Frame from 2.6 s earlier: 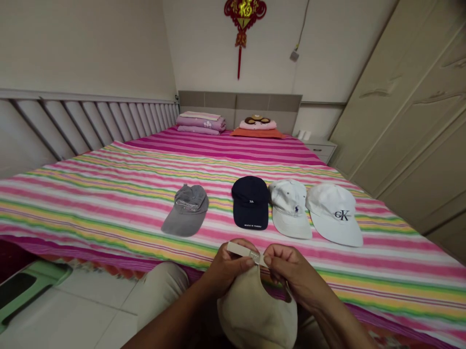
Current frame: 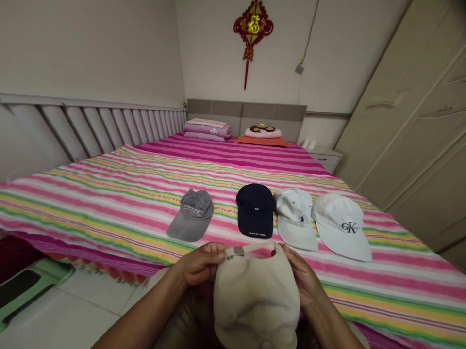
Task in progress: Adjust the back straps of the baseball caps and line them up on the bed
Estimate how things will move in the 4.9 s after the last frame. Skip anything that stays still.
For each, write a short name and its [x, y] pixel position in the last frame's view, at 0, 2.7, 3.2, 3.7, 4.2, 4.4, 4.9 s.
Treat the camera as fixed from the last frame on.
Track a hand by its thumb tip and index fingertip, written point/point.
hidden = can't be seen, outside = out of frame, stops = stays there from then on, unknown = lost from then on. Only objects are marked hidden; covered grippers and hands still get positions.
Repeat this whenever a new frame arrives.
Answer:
beige baseball cap: [256, 299] [227, 261] [225, 265] [231, 252] [218, 208] [213, 188] [217, 198]
gray baseball cap with white lettering: [192, 214] [192, 214] [192, 214] [192, 214] [157, 209] [129, 216] [134, 225]
right hand: [280, 247]/[278, 247] [258, 295]/[244, 277] [261, 293]/[244, 276] [261, 271]/[254, 263] [239, 224]/[238, 214] [225, 202]/[227, 196] [225, 207]/[223, 207]

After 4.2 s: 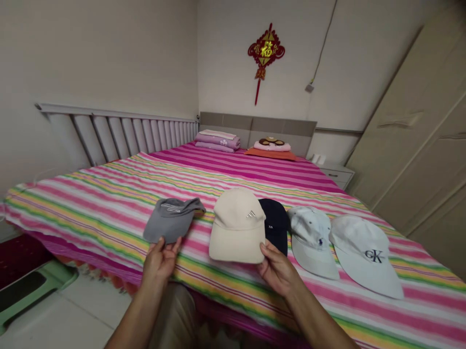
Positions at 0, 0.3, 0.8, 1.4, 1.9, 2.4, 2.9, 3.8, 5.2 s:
beige baseball cap: [237, 225] [230, 203] [230, 211] [230, 219] stops
gray baseball cap with white lettering: [171, 219] [145, 225] [150, 232] [162, 229] [173, 230] [234, 294] [284, 316] [316, 344] outside
left hand: [165, 238]/[161, 236] [139, 247]/[135, 241] [141, 257]/[139, 247] [150, 257]/[149, 247] [162, 265]/[158, 246] [193, 309]/[201, 302] [235, 279]/[248, 276] [253, 297]/[269, 293] [289, 309]/[285, 307]
right hand: [258, 244]/[256, 232] [242, 218]/[243, 212] [238, 222]/[235, 221] [238, 234]/[235, 234] [239, 248]/[236, 254] [265, 271]/[264, 258] [323, 299]/[313, 289] outside/[359, 333] unknown

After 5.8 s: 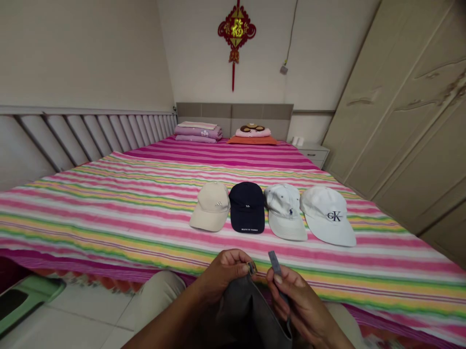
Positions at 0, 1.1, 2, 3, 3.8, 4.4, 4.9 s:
left hand: [251, 267]/[251, 266] [251, 276]/[253, 263] [243, 267]/[247, 257] [249, 272]/[253, 264] [251, 276]/[258, 274] [245, 257]/[250, 266] [246, 264]/[252, 265]
right hand: [271, 274]/[267, 277] [251, 263]/[252, 269] [252, 265]/[253, 285] [254, 271]/[256, 271] [255, 268]/[264, 270] [250, 273]/[254, 285] [253, 267]/[253, 282]

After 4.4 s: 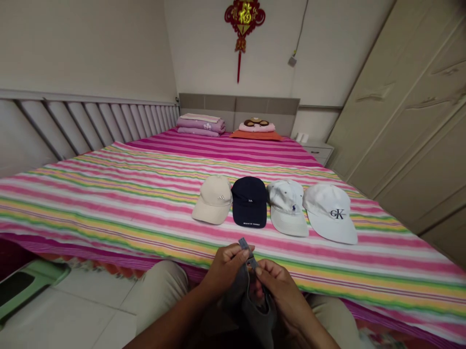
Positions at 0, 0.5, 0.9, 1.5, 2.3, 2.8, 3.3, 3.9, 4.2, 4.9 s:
gray baseball cap with white lettering: [248, 304] [247, 305] [247, 306] [249, 308] [250, 311] [252, 311] [253, 309] [247, 310] [251, 310] [254, 314]
left hand: [248, 250]/[253, 258] [250, 257]/[255, 258] [249, 257]/[254, 256] [255, 270]/[255, 260] [253, 278]/[257, 265] [254, 274]/[258, 263] [258, 278]/[259, 248] [256, 279]/[251, 277] [256, 274]/[252, 272] [255, 278]/[253, 274]
right hand: [254, 265]/[257, 277] [257, 260]/[256, 274] [255, 262]/[254, 272] [257, 259]/[257, 273] [254, 266]/[258, 279] [256, 265]/[261, 266] [253, 266]/[252, 269] [258, 266]/[262, 275] [265, 259]/[266, 262] [271, 254]/[270, 263]

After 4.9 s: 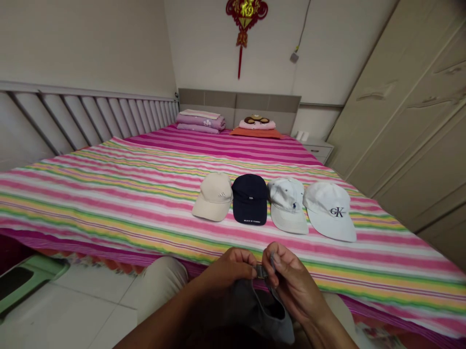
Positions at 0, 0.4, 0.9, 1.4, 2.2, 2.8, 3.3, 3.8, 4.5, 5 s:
gray baseball cap with white lettering: [256, 309] [256, 308] [256, 305] [256, 309] [255, 308] [251, 305] [252, 305] [251, 302] [247, 300] [247, 299]
left hand: [257, 274]/[255, 270] [260, 272]/[257, 270] [260, 272]/[256, 271] [258, 273]/[254, 267] [255, 273]/[253, 268] [252, 270]/[252, 266] [251, 267]/[250, 264] [250, 266]/[242, 258] [245, 264]/[240, 265] [246, 253]/[243, 259]
right hand: [274, 251]/[272, 259] [274, 250]/[272, 257] [264, 261]/[268, 264] [262, 259]/[265, 261] [257, 265]/[268, 262] [260, 262]/[262, 260] [259, 262]/[261, 264] [254, 273]/[250, 256] [251, 268]/[249, 265] [250, 269]/[257, 267]

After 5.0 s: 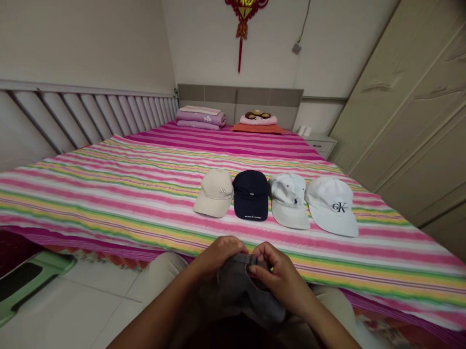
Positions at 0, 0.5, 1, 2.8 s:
gray baseball cap with white lettering: [248, 293] [251, 304] [254, 307] hidden
left hand: [246, 248]/[244, 254] [251, 254]/[248, 263] [249, 264]/[244, 269] unknown

